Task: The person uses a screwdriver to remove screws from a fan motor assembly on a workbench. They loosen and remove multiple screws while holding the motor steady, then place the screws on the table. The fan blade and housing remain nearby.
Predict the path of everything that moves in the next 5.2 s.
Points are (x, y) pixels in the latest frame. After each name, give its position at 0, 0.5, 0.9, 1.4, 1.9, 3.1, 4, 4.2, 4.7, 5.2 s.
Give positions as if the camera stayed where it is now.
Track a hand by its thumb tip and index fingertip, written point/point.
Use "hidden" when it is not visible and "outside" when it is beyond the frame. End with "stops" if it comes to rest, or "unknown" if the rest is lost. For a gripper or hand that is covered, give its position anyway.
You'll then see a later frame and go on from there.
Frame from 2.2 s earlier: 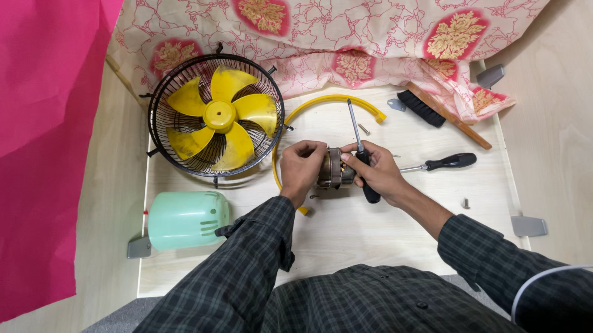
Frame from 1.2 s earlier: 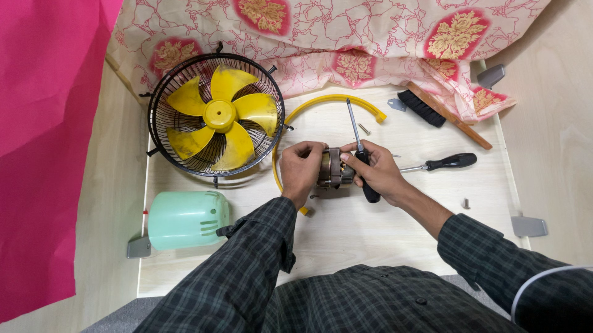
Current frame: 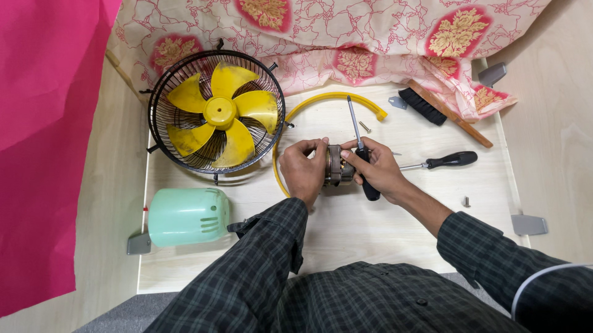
black-handled screwdriver: (360, 148) (361, 148) (361, 148) (362, 149) (372, 130) (389, 131) (362, 137) (362, 137) (366, 137) (378, 139)
left hand: (324, 143)/(319, 146) (323, 143)/(319, 148) (323, 146)/(319, 146) (321, 134)/(316, 142) (349, 129)/(345, 124) (344, 144)/(333, 138) (326, 152)/(323, 148) (329, 151)/(326, 147) (335, 154)/(330, 150) (335, 153)/(324, 147)
right hand: (343, 154)/(340, 150) (343, 155)/(339, 150) (344, 154)/(340, 150) (345, 155)/(341, 150) (356, 132)/(353, 137) (373, 143)/(378, 140) (345, 147)/(344, 149) (345, 148)/(345, 149) (348, 151)/(348, 150) (361, 147)/(361, 150)

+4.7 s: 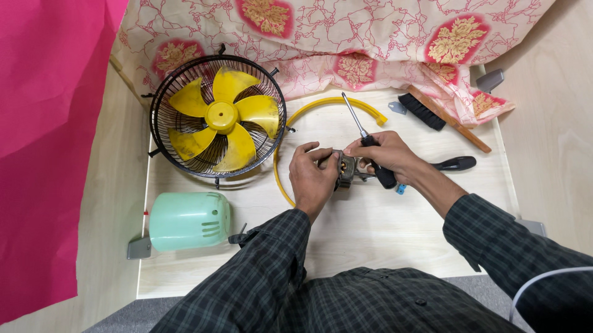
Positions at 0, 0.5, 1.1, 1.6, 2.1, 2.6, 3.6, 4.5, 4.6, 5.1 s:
metal fan motor: (342, 169) (341, 169) (339, 166) (337, 162) (337, 144) (338, 160) (338, 158) (334, 160) stops
black-handled screwdriver: (366, 139) (378, 141) (393, 140) (392, 137) (382, 136) (377, 149) (387, 154) stops
long metal screw: hidden (352, 150) (367, 150) hidden hidden hidden hidden hidden hidden hidden
left hand: (336, 156)/(331, 152) (336, 155)/(324, 148) (345, 189)/(326, 143) (340, 188)/(341, 140) (347, 158)/(330, 124) (340, 147)/(323, 141) (351, 172)/(337, 139) (322, 141)/(321, 142) (323, 142)/(321, 145) (325, 143)/(326, 145)
right hand: (349, 153)/(349, 152) (361, 149)/(362, 152) (370, 147)/(376, 150) (374, 144)/(370, 145) (365, 149)/(362, 144) (362, 163)/(359, 159) (383, 166)/(374, 156) (397, 160)/(378, 135) (392, 159)/(378, 140) (395, 164)/(377, 150)

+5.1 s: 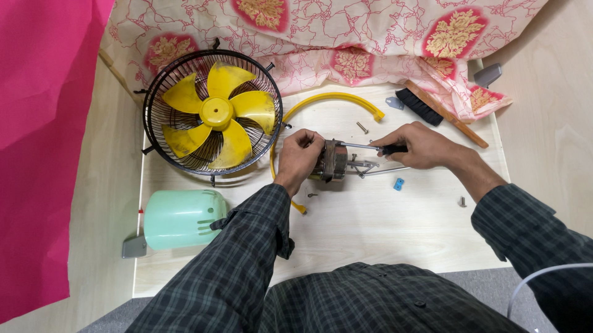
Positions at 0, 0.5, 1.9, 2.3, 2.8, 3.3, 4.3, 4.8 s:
black-handled screwdriver: (384, 149) (403, 149) (354, 142) (354, 144) (356, 143) (352, 143) stops
left hand: (321, 141)/(323, 143) (321, 142)/(322, 146) (322, 145)/(316, 147) (317, 148)/(313, 149) (323, 142)/(317, 144) (320, 146)/(312, 147) (318, 148)/(315, 153) (313, 152)/(316, 154)
right hand: (391, 162)/(373, 148) (403, 159)/(397, 150) (334, 145)/(334, 147) (333, 146)/(334, 150) (336, 145)/(336, 149) (332, 147)/(332, 149) stops

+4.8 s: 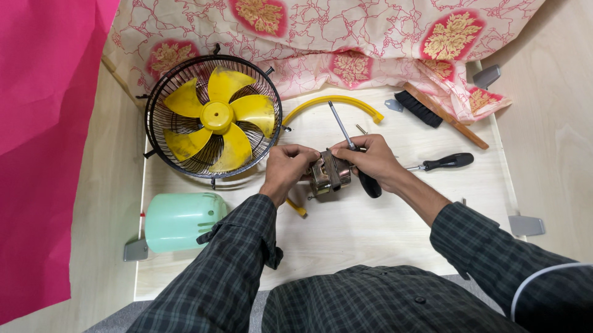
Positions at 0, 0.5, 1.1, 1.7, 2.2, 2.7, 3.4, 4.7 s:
black-handled screwdriver: (352, 148) (350, 147) (348, 148) (348, 151) (350, 153) (383, 145) (389, 154) (386, 150)
right hand: (334, 152)/(331, 153) (334, 153)/(331, 155) (332, 155)/(328, 155) (333, 153)/(330, 150) (337, 153)/(333, 148) (378, 157)/(365, 149) (388, 166)/(372, 152) (388, 162)/(372, 150)

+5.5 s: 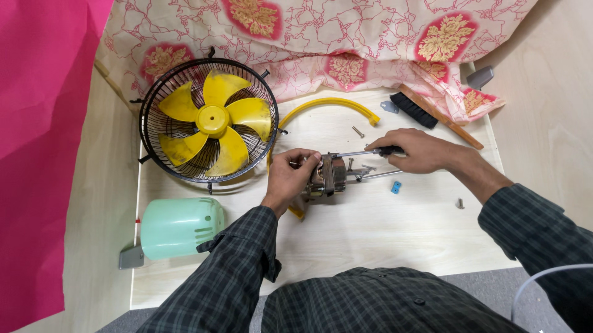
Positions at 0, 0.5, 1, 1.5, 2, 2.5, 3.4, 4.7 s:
black-handled screwdriver: (381, 151) (385, 157) (352, 153) (354, 155) (356, 154) (357, 154) (372, 149) (383, 148)
right hand: (387, 163)/(367, 150) (390, 170)/(388, 155) (330, 166)/(335, 161) (329, 166)/(333, 161) (329, 163)/(332, 159) (330, 163)/(332, 159) (365, 165)/(359, 157) (387, 159)/(372, 148)

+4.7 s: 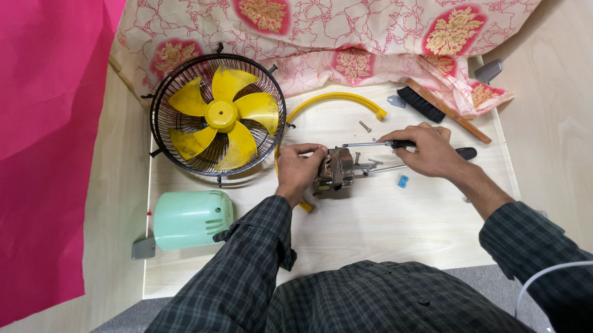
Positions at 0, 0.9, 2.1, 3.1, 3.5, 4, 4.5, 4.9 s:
black-handled screwdriver: (391, 143) (389, 148) (389, 149) (388, 150) (390, 150) (389, 147) (397, 142) (359, 145)
right hand: (395, 155)/(380, 144) (397, 158)/(380, 149) (394, 162)/(390, 148) (399, 161)/(387, 144) (395, 163)/(392, 148) (390, 157)/(399, 147) (392, 152)/(395, 148) (336, 155)/(338, 154)

